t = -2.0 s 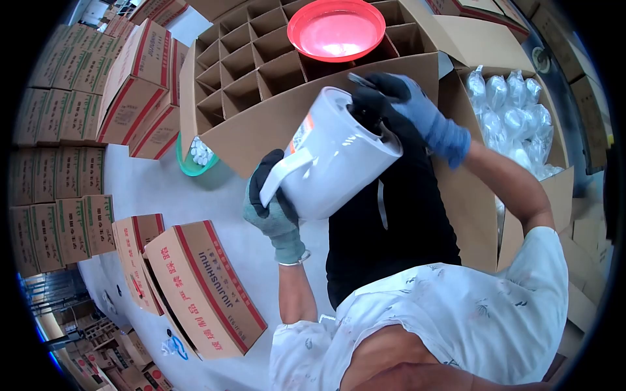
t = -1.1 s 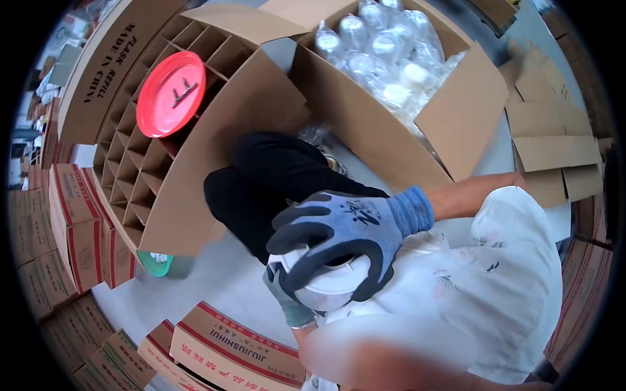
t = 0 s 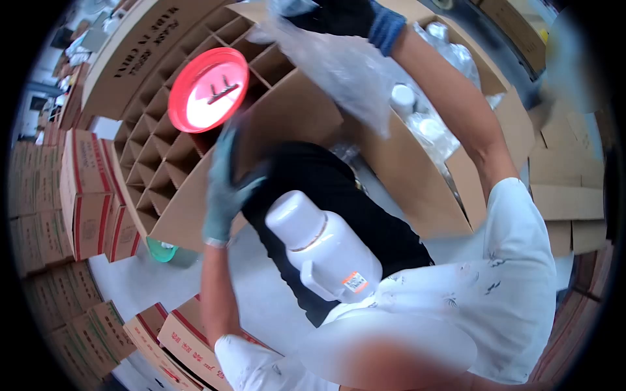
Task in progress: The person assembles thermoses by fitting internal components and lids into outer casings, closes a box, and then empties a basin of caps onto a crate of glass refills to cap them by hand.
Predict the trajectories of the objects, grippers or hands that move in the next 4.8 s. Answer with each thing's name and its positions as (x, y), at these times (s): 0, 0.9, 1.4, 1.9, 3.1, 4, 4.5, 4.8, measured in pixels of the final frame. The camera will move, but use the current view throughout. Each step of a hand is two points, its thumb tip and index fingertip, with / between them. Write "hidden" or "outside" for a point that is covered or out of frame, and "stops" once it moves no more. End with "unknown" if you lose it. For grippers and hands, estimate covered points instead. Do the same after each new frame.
white thermos with orange label: (325, 249) (325, 249) (325, 249) (388, 222) (485, 97) (476, 92) stops
clear plastic bag: (333, 68) (259, 172) (315, 247) (398, 220) (487, 93) (477, 90) stops
white thermos casing: hidden hidden hidden hidden (399, 93) (412, 76) (330, 257) (272, 199)
white thermos cup lid: (402, 98) (402, 98) (402, 98) (402, 98) (402, 98) (435, 49) (387, 201) (416, 126)
left hand: (270, 170)/(239, 123) (237, 195)/(241, 181) (332, 334)/(343, 318) (426, 319)/(440, 289) (328, 189)/(342, 193) (362, 180)/(348, 146) (290, 196)/(288, 173) (269, 240)/(255, 227)
right hand: outside (321, 120)/(317, 107) (406, 265)/(391, 262) (441, 194)/(429, 178) (476, 100)/(475, 104) (430, 62)/(426, 29) (433, 220)/(353, 136) (409, 133)/(405, 97)

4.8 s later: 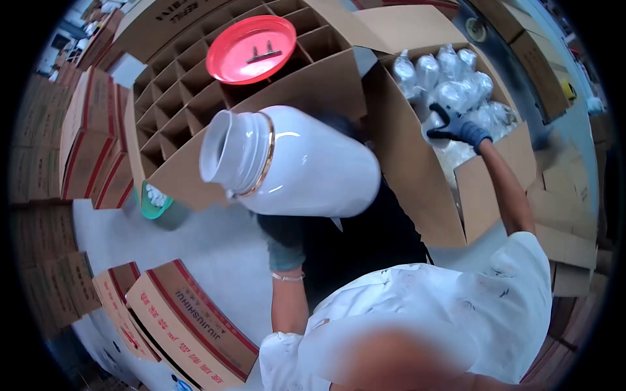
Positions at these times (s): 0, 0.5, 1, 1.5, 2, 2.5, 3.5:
white thermos casing: (293, 162) (252, 131) (337, 218) stops
white ring-shaped thermos base: hidden hidden (324, 185) (329, 180) (321, 158) (290, 104) (413, 70)
empty carton with dividers: (230, 88) (230, 88) (230, 88) (230, 88) (230, 88) (230, 88) (240, 97)
left hand: (286, 197)/(274, 182) (280, 183)/(253, 164) (284, 188)/(282, 167) (249, 218)/(269, 199) (329, 206)/(309, 144) (287, 121)/(301, 108) (204, 139)/(182, 121)
right hand: (431, 133)/(432, 102) (407, 131)/(391, 118) (350, 209)/(340, 188) (383, 156)/(371, 135) (346, 186)/(322, 148) (303, 115)/(292, 70) (404, 56)/(411, 42)

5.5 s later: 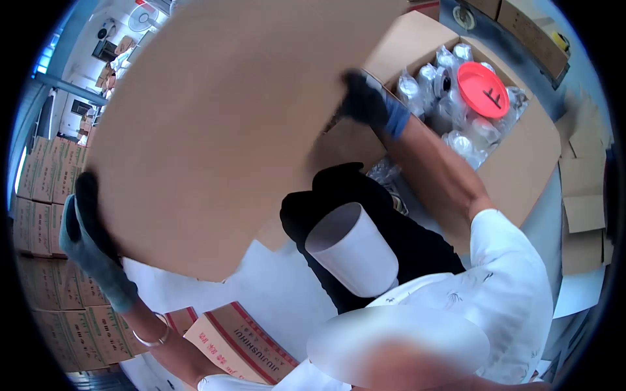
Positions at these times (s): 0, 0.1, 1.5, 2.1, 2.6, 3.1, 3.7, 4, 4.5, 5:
empty carton with dividers: (230, 137) (213, 120) (264, 57) (269, 38) (277, 104) (285, 83) (345, 74) (379, 100) (378, 117) (365, 112)
white foam sheet: hidden (294, 77) hidden (376, 9) (345, 16) (319, 9) (484, 59) (530, 111) hidden hidden
left hand: (88, 191)/(86, 176) (78, 180)/(84, 167) (285, 50)/(289, 24) unknown
right hand: (340, 93)/(315, 84) (323, 42)/(298, 17) (334, 47)/(311, 73) outside (396, 14)/(372, 2) (380, 33)/(355, 43) (491, 3)/outside (596, 185)/(597, 169) (486, 141)/(486, 131) (407, 81)/(413, 81)

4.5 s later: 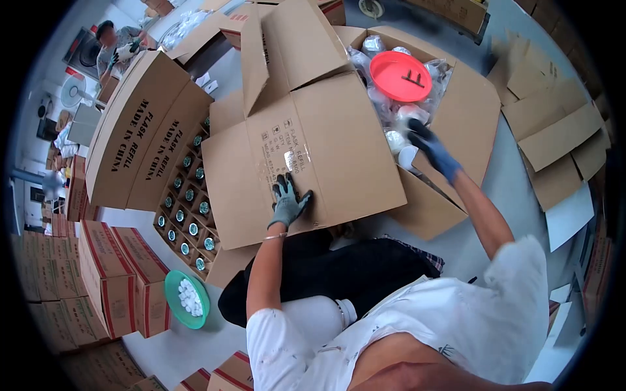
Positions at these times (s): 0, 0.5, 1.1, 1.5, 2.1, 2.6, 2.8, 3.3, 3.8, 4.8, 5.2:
empty carton with dividers: (298, 147) (281, 149) (504, 95) (556, 89) (495, 79) stops
open carton of glass refills: (194, 210) (194, 210) (194, 210) (194, 210) (194, 210) (205, 192) (204, 195) (211, 207) (206, 201) (203, 192) (198, 190)
left hand: (310, 195)/(287, 174) (278, 205)/(290, 203) (367, 67)/(364, 51) (183, 221)/(189, 200) (206, 258)/(191, 246) (197, 273)/(194, 273) (198, 273)/(195, 273) (197, 266)/(193, 267) (215, 266)/(202, 268) stops
right hand: (410, 135)/(409, 122) (307, 110)/(315, 105) (587, 159)/(584, 137) (569, 64)/(569, 54) (242, 150)/(244, 138) (271, 141)/(274, 137) (277, 142)/(283, 139) (271, 141)/(275, 131) (364, 223)/(365, 216) (367, 224)/(370, 219) (337, 213)/(343, 210)

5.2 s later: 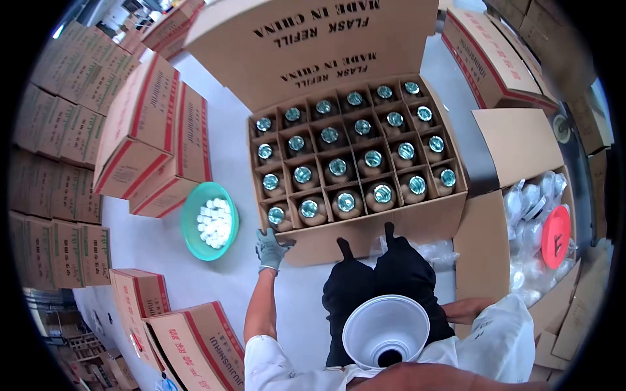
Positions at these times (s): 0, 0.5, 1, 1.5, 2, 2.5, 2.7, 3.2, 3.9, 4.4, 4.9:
open carton of glass refills: (350, 156) (360, 242) (360, 242) (360, 242) (360, 242) (360, 242) (360, 242) (360, 242) (360, 242) (360, 242) hidden
taped carton of glass refills: (313, 29) (313, 29) (321, 24) (331, 47) (342, 91) (349, 136) (351, 134) (354, 152) (365, 188) (356, 146) (349, 142)
left hand: (293, 243)/(271, 231) (189, 74)/(191, 77) (184, 42)/(192, 44) (179, 108)/(184, 103) (213, 185)/(220, 167) (231, 228)/(231, 216) (226, 220)/(228, 213) (207, 206)/(214, 205) (238, 312)/(233, 304) (281, 263)/(272, 247) (279, 203)/(267, 198)
right hand: (445, 297)/(446, 294) (447, 3)/(447, 6) outside (484, 56)/(486, 57) (503, 122)/(492, 113) (506, 178)/(498, 168) (499, 152)/(492, 150) (517, 121)/(501, 115) (513, 266)/(513, 255) (430, 230)/(432, 208) (438, 195)/(431, 175)

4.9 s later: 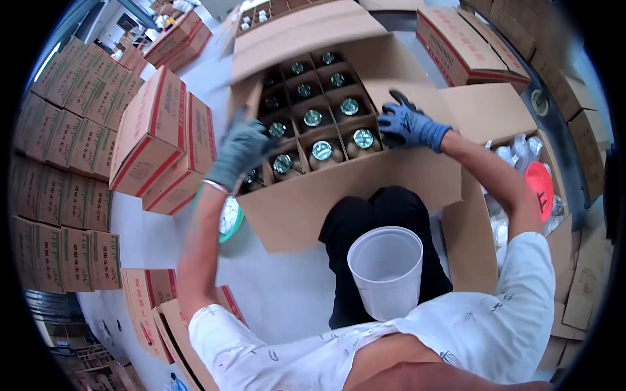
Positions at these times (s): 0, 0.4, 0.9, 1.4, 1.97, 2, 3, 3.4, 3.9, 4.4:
taped carton of glass refills: (328, 122) (333, 114) (341, 121) (335, 125) (340, 144) (340, 143) (325, 144) (330, 156) (338, 144) (332, 117)
left hand: (274, 147)/(266, 146) (200, 199)/(206, 183) (243, 188)/(243, 183) (238, 180)/(238, 179) (245, 215)/(243, 213) (244, 215)/(242, 212) (250, 228)/(248, 227) (253, 233)/(249, 230) (240, 211)/(239, 208) (239, 184)/(237, 181)
right hand: (392, 143)/(383, 129) (491, 94)/(495, 80) (450, 113)/(446, 114) (443, 108)/(446, 107) (433, 90)/(433, 84) (433, 84)/(432, 80) (382, 29)/(387, 24) (401, 44)/(411, 42) (452, 134)/(459, 117) (451, 112)/(450, 109)

